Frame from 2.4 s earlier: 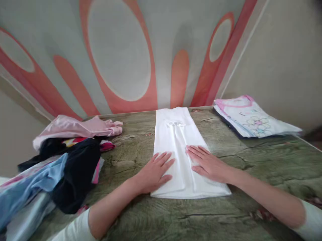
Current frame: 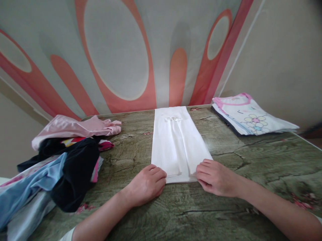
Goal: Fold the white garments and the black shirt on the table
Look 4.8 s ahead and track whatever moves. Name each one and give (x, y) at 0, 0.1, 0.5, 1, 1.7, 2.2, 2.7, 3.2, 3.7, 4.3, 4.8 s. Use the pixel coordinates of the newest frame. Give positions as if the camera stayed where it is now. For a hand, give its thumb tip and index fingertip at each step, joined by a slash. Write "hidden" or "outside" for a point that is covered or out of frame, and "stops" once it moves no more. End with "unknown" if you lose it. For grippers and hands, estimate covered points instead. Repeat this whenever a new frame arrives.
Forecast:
white garment: (178, 139) (178, 139) (178, 138) (177, 138) (177, 140) (176, 140) (176, 147) stops
left hand: (165, 183)/(165, 186) (165, 183)/(165, 186) (159, 178)/(160, 179) (150, 181)/(150, 181) (148, 181)/(151, 184) (149, 179)/(153, 182) (147, 196)/(152, 196) (166, 170)/(170, 162) (178, 199)/(182, 173) (173, 171)/(172, 152) (163, 156)/(165, 144)
right hand: (201, 180)/(202, 183) (201, 180)/(202, 184) (208, 178)/(208, 182) (219, 177)/(219, 178) (219, 175)/(218, 178) (212, 175)/(206, 176) (217, 187)/(211, 187) (197, 146)/(191, 138) (192, 167)/(184, 150) (186, 156)/(180, 142) (183, 142)/(179, 139)

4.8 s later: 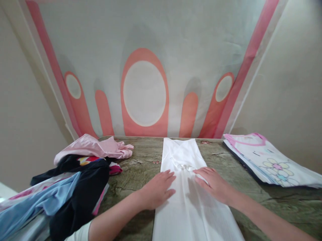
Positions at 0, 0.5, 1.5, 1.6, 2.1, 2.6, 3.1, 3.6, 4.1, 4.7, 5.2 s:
white garment: (187, 185) (184, 178) (185, 177) (185, 177) (185, 173) (185, 172) (185, 173) (185, 173) (186, 173) (185, 173) (185, 170)
left hand: (174, 193)/(177, 178) (169, 146)/(171, 140) (164, 140)/(163, 136) (163, 139)/(163, 136) (188, 153)/(189, 147) (188, 153)/(189, 147) (166, 139)/(169, 136) (164, 140)/(167, 138) (166, 139)/(166, 139) (167, 139)/(165, 137) (173, 140)/(174, 138)
right hand: (197, 180)/(192, 174) (174, 149)/(171, 147) (193, 141)/(191, 137) (196, 141)/(194, 137) (194, 139)/(192, 138) (193, 139)/(193, 139) (194, 138)/(193, 138) (193, 139)/(195, 139) (193, 139)/(196, 141) (195, 139)/(196, 139) (193, 138)/(193, 136)

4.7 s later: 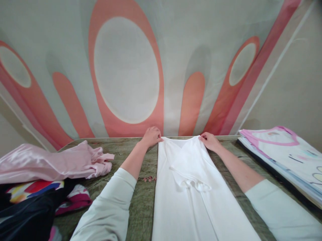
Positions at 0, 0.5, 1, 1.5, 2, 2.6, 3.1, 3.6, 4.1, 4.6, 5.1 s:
left hand: (163, 140)/(160, 139) (172, 143)/(173, 140) (194, 166)/(189, 150) (186, 168)/(186, 155) (184, 181)/(189, 175) (180, 178)/(179, 166) (155, 163)/(156, 157) (170, 184)/(174, 171) (182, 204)/(188, 183) (181, 198)/(186, 180) (180, 194)/(184, 179)
right hand: (200, 137)/(200, 138) (198, 137)/(197, 135) (188, 146)/(192, 138) (188, 149)/(190, 140) (193, 169)/(185, 166) (190, 180)/(183, 165) (190, 181)/(182, 168) (188, 197)/(177, 177) (202, 164)/(195, 154) (198, 161)/(196, 149) (190, 152)/(189, 142)

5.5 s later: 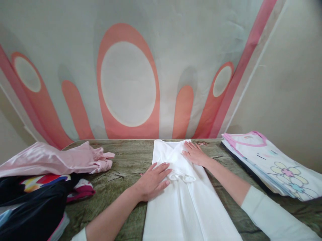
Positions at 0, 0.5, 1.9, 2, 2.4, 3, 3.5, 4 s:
right hand: (183, 152)/(184, 143) (178, 163)/(176, 153) (203, 224)/(192, 195) (207, 238)/(194, 203) outside/(204, 233) outside (234, 225)/(219, 217) outside

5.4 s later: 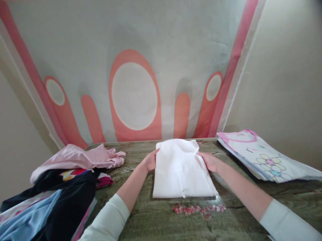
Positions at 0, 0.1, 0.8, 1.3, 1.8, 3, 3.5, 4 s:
left hand: (162, 149)/(167, 152) (164, 154)/(167, 154) (163, 146)/(160, 142) (159, 149)/(157, 142) (158, 150)/(158, 142) (153, 177)/(155, 171) (158, 189)/(157, 180) (159, 188)/(158, 178)
right hand: (195, 155)/(194, 156) (197, 160)/(194, 158) (191, 147)/(192, 142) (195, 146)/(194, 141) (194, 145)/(194, 142) (209, 170)/(206, 165) (218, 181)/(213, 175) (216, 198)/(208, 173)

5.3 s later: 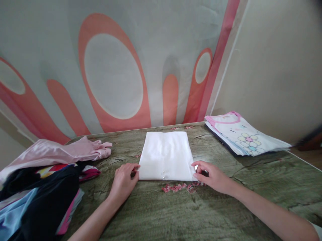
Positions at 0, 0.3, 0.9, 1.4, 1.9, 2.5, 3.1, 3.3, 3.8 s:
white garment: (167, 155) (167, 154) (164, 153) (160, 152) (160, 151) (162, 153) (168, 153) (167, 152) (169, 148)
left hand: (138, 172)/(140, 168) (169, 193)/(174, 177) (160, 173)/(163, 170) (171, 178)/(172, 166) (173, 165)/(175, 163) (168, 166)/(169, 154) (142, 156)/(140, 148) (141, 157)/(139, 148) (149, 172)/(151, 158)
right hand: (195, 174)/(193, 168) (193, 168)/(188, 160) (178, 209)/(169, 179) (185, 142)/(183, 139) (187, 141)/(187, 141) (189, 142)/(188, 140) (185, 142)/(185, 136) (170, 172)/(169, 165) (192, 161)/(186, 164)

